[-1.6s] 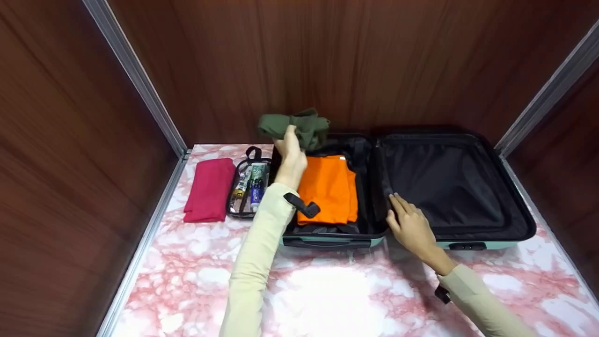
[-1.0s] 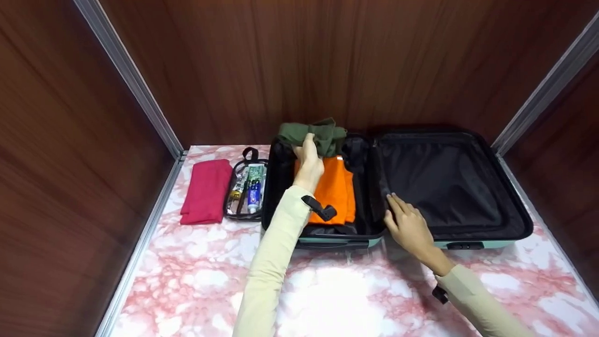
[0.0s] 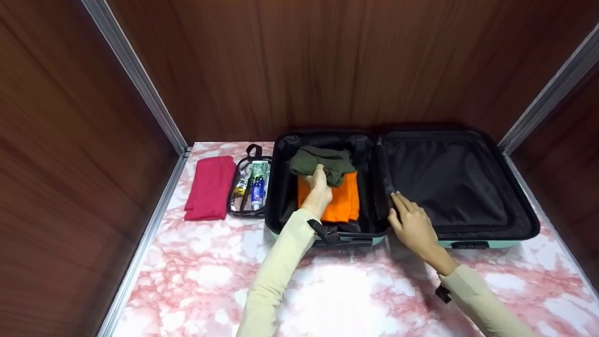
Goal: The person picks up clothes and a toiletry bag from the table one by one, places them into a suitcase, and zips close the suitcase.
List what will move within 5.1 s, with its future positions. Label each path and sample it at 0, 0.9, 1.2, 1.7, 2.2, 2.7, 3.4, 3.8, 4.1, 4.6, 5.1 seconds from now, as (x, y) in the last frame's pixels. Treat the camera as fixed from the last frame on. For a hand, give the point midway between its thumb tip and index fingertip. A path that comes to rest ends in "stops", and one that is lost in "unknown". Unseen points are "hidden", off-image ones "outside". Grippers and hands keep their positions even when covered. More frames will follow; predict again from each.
folded dark green garment: (322, 164) (323, 173) (324, 173) (324, 175) (324, 177) stops
left hand: (320, 166) (328, 183) (327, 186) (338, 185) (351, 194) (342, 186) (324, 188) (314, 177) (311, 179) (312, 190) (298, 175)

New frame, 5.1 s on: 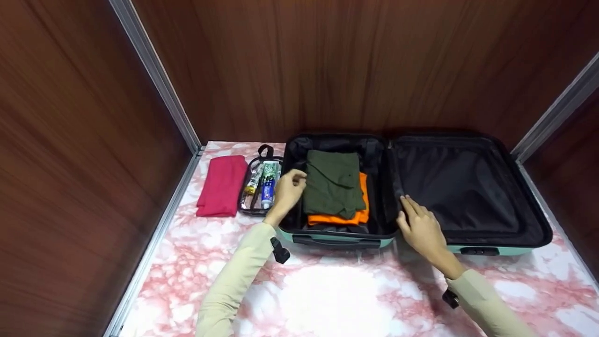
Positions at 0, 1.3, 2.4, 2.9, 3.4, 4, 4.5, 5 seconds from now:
left hand: (309, 175) (260, 178) (226, 196) (224, 203) (223, 202) (223, 200) (214, 202) (222, 201)

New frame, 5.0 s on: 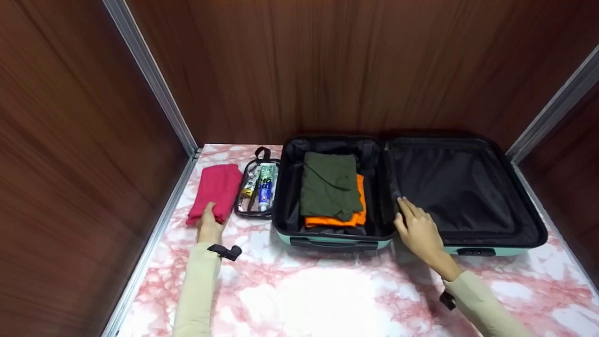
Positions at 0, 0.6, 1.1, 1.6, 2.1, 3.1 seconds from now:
folded pink garment: (216, 193) (214, 195) (213, 195) (211, 192) (210, 188) (213, 174)
left hand: (218, 204) (216, 203) (213, 201) (213, 201) (209, 193) (208, 168)

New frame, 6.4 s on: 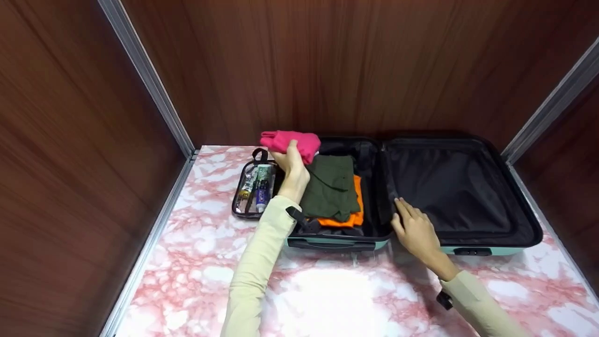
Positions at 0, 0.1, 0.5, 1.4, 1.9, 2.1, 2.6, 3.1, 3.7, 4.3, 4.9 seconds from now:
folded pink garment: (292, 144) (294, 144) (311, 147) (322, 172) (325, 179) (325, 180) (325, 184) stops
left hand: (288, 137) (290, 137) (304, 143) (321, 179) (325, 193) (324, 192) (312, 188) (319, 184) (341, 192) (344, 192) (334, 189)

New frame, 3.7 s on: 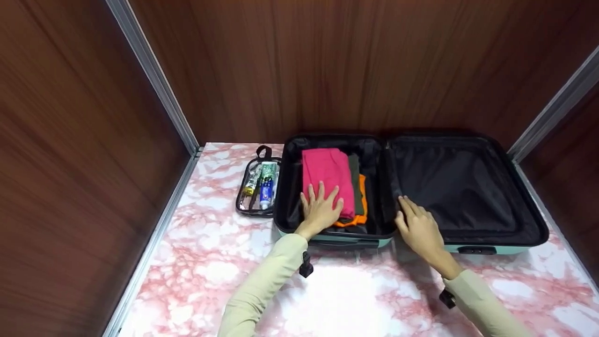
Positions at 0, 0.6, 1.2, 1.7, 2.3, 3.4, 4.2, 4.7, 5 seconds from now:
left hand: (344, 190) (348, 190) (338, 187) (327, 187) (320, 184) (288, 174) (264, 181) (248, 188) (247, 193)

